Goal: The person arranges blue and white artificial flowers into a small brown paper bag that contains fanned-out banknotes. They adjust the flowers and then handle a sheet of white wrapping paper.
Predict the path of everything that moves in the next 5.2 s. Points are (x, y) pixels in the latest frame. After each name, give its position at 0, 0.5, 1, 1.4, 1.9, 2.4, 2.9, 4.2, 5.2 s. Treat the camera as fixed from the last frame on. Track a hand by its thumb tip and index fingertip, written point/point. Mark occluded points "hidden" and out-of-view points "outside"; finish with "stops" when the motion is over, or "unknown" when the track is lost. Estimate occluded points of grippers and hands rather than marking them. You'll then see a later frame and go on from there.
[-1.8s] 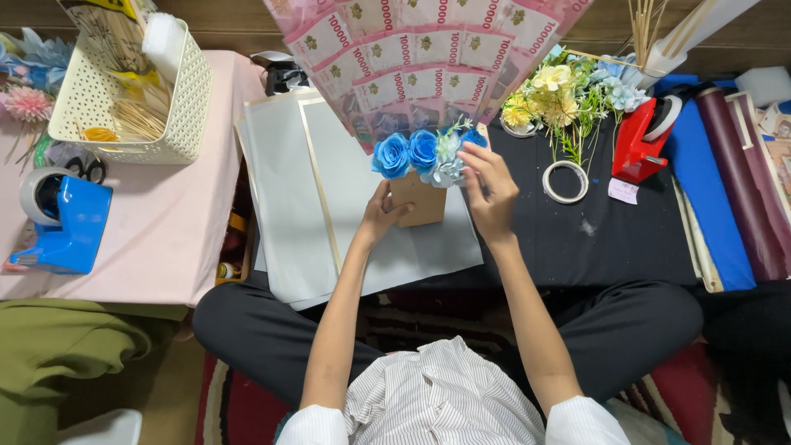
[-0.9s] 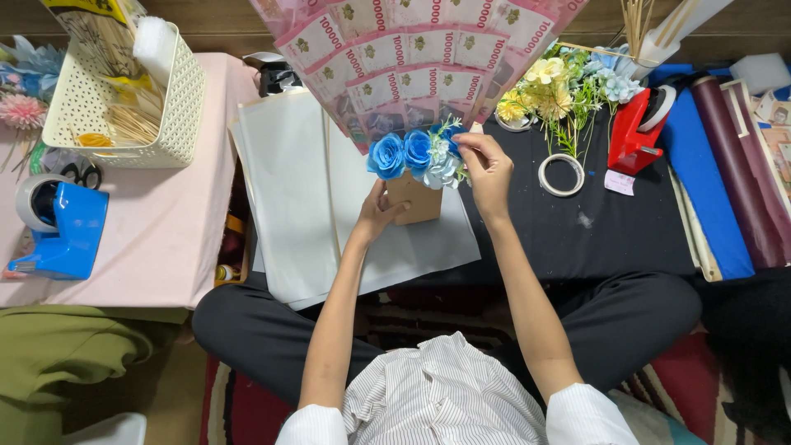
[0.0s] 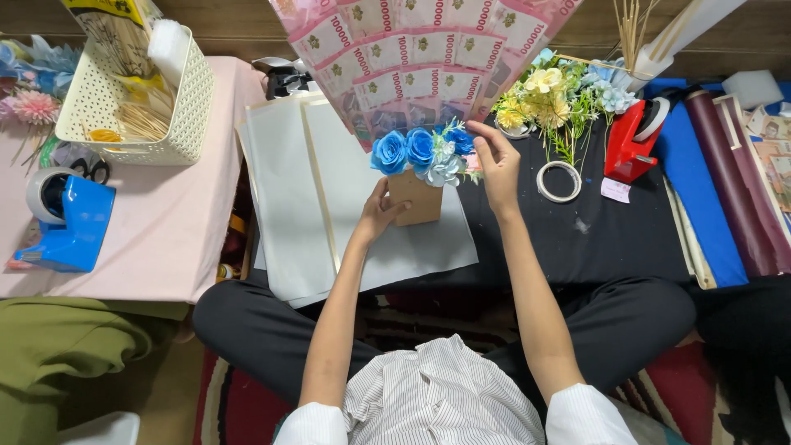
banknote bouquet with blue roses and brown base: (415, 105) (415, 105) (411, 101) (413, 103) (412, 102) (408, 100) (400, 95) (391, 100) (405, 96)
pale blue hydrangea sprig: (615, 94) (615, 94) (615, 94) (615, 94) (615, 94) (615, 94) (615, 94) (619, 95) (586, 119)
right hand: (475, 137)/(467, 124) (466, 149)/(455, 138) (466, 138)/(461, 121) (488, 170)/(483, 160) (471, 151)/(477, 135) (435, 165)/(434, 161) (498, 160)/(495, 149) (607, 131)/(599, 125) (544, 153)/(548, 146)

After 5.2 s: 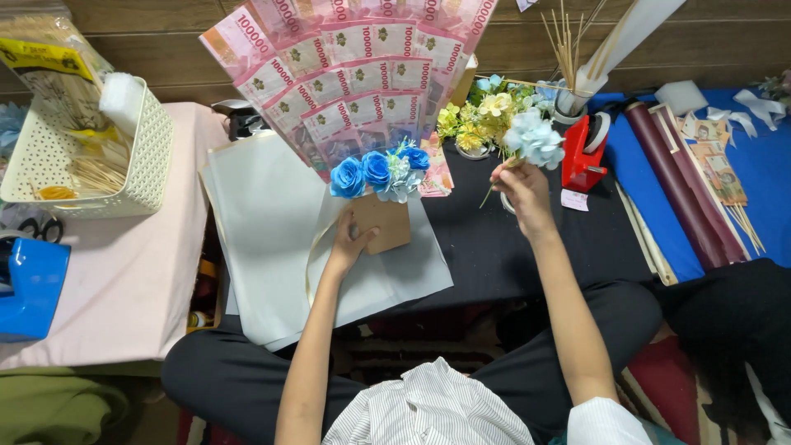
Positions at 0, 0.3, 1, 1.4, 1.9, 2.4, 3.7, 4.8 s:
pale blue hydrangea sprig: (533, 140) (454, 181) (375, 183) (386, 169) (372, 168) (360, 174) (337, 165) (347, 170)
right hand: (502, 172)/(504, 165) (434, 202)/(430, 201) (380, 198)/(381, 204) (383, 191)/(383, 180) (377, 186)/(378, 185) (379, 194)/(378, 201) (351, 179)/(365, 184) (375, 189)/(381, 191)

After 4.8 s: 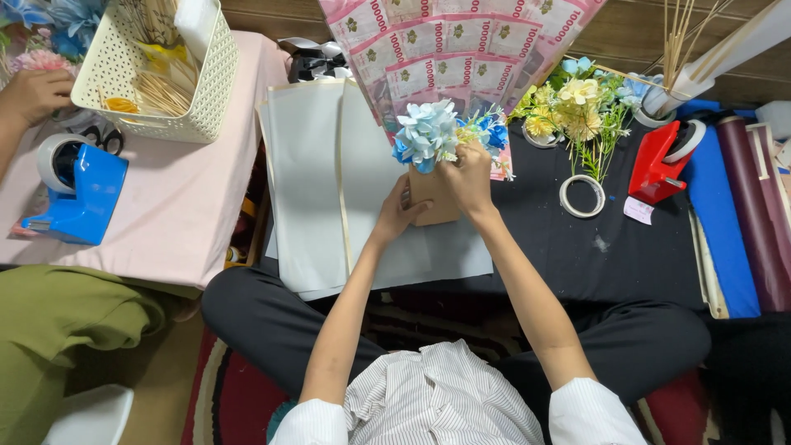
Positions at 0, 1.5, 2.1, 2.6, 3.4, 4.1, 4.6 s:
pale blue hydrangea sprig: (428, 133) (438, 125) (437, 125) (444, 118) (445, 137) (428, 134) (428, 134)
right hand: (444, 159)/(450, 162) (438, 143)/(443, 166) (434, 148)/(443, 151) (432, 139)/(437, 163) (436, 154)/(443, 161) (431, 151)/(439, 151) (440, 146)/(444, 160)

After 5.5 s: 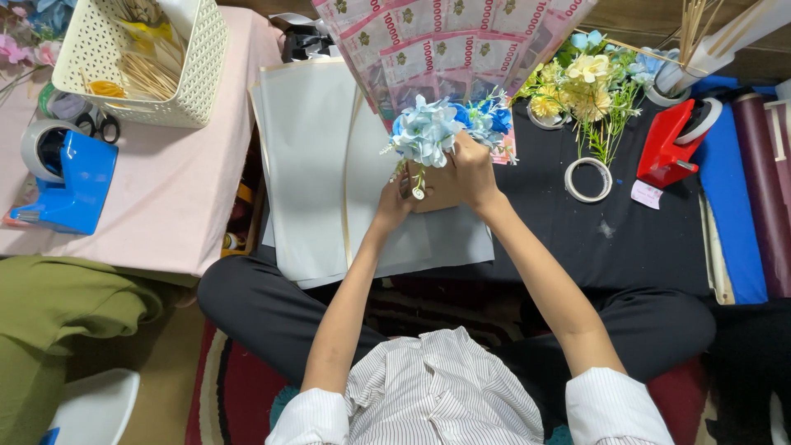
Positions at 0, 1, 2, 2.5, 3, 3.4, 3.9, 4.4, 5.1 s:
banknote bouquet with blue roses and brown base: (441, 75) (443, 79) (443, 79) (455, 81) (454, 84) (455, 94) (461, 97) (456, 95) (463, 105)
pale blue hydrangea sprig: (425, 133) (439, 113) (413, 128) (423, 141) (425, 137) (418, 148) (423, 150) (448, 152) (443, 164)
left hand: (430, 195)/(413, 162) (438, 197)/(420, 159) (437, 196)/(418, 157) (433, 193)/(412, 158) (431, 193)/(413, 163) (429, 191)/(426, 190) (442, 184)/(433, 171) (424, 185)/(425, 159) (436, 186)/(431, 166)
right hand: (440, 142)/(446, 149) (448, 134)/(449, 148) (441, 149)/(442, 154) (447, 158)/(443, 166) (447, 160)/(443, 157) (448, 166)/(439, 164) (449, 161)/(444, 160) (448, 162)/(456, 151) (437, 166)/(448, 162)

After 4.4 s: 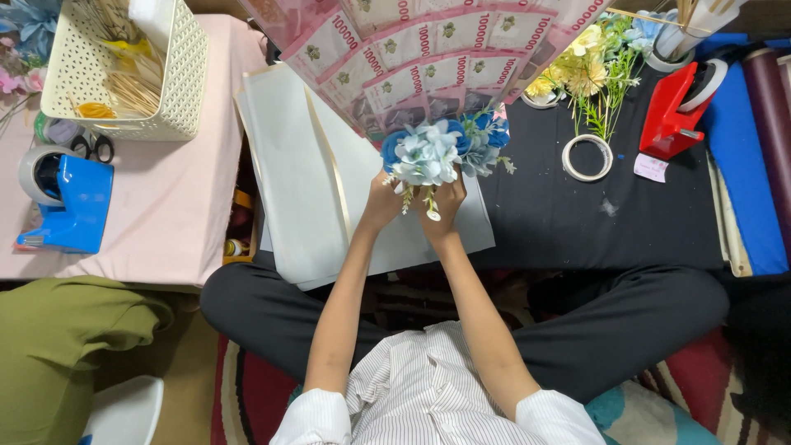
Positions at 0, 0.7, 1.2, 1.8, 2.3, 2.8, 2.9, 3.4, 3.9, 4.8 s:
banknote bouquet with blue roses and brown base: (435, 91) (442, 102) (431, 88) (429, 77) (431, 75) (424, 77) (424, 77) (426, 75) (432, 88) (430, 85)
pale blue hydrangea sprig: (426, 155) (423, 168) (408, 154) (413, 136) (403, 140) (397, 142) (398, 141) (414, 139) (418, 158) (419, 159)
left hand: (411, 186)/(410, 160) (421, 189)/(415, 168) (407, 186)/(405, 173) (409, 180)/(396, 149) (414, 188)/(401, 155) (418, 187)/(400, 153) (416, 189)/(398, 152) (413, 188)/(396, 146) (411, 196)/(403, 165) (413, 191)/(403, 159)
right hand: (428, 165)/(434, 153) (417, 170)/(427, 165) (412, 163)/(418, 167) (423, 161)/(424, 148) (408, 160)/(414, 167) (414, 152)/(415, 161) (414, 152)/(417, 165) (423, 166)/(427, 174) (416, 169)/(426, 179) (418, 165)/(429, 160)

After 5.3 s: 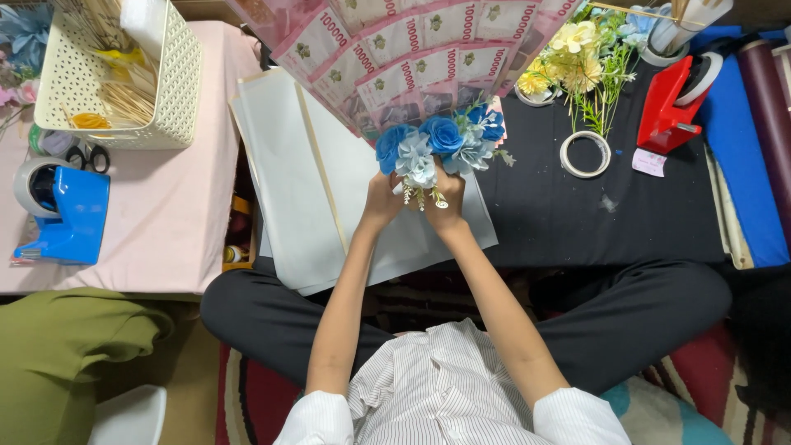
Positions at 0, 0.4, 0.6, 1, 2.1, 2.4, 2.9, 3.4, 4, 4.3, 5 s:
banknote bouquet with blue roses and brown base: (429, 88) (426, 84) (425, 83) (423, 82) (433, 78) (468, 74) (475, 76) (471, 73) stops
pale blue hydrangea sprig: (415, 162) (415, 160) (414, 161) (406, 160) (410, 153) (433, 144) (440, 156) (444, 165) (432, 142) stops
left hand: (415, 191)/(404, 157) (411, 190)/(399, 159) (412, 190)/(397, 161) (411, 191)/(398, 160) (402, 193)/(389, 156) (397, 165)/(385, 138) (452, 153)/(451, 130) (442, 159)/(439, 147) (407, 150)/(407, 132) (409, 149)/(419, 129) (398, 138)/(394, 117)
right hand: (416, 163)/(423, 152) (428, 186)/(429, 175) (443, 186)/(437, 174) (423, 177)/(411, 146) (441, 181)/(442, 166) (459, 178)/(460, 158) (458, 182)/(462, 153) (457, 178)/(466, 150) (456, 176)/(467, 149) (455, 177)/(461, 148) (450, 178)/(467, 145)

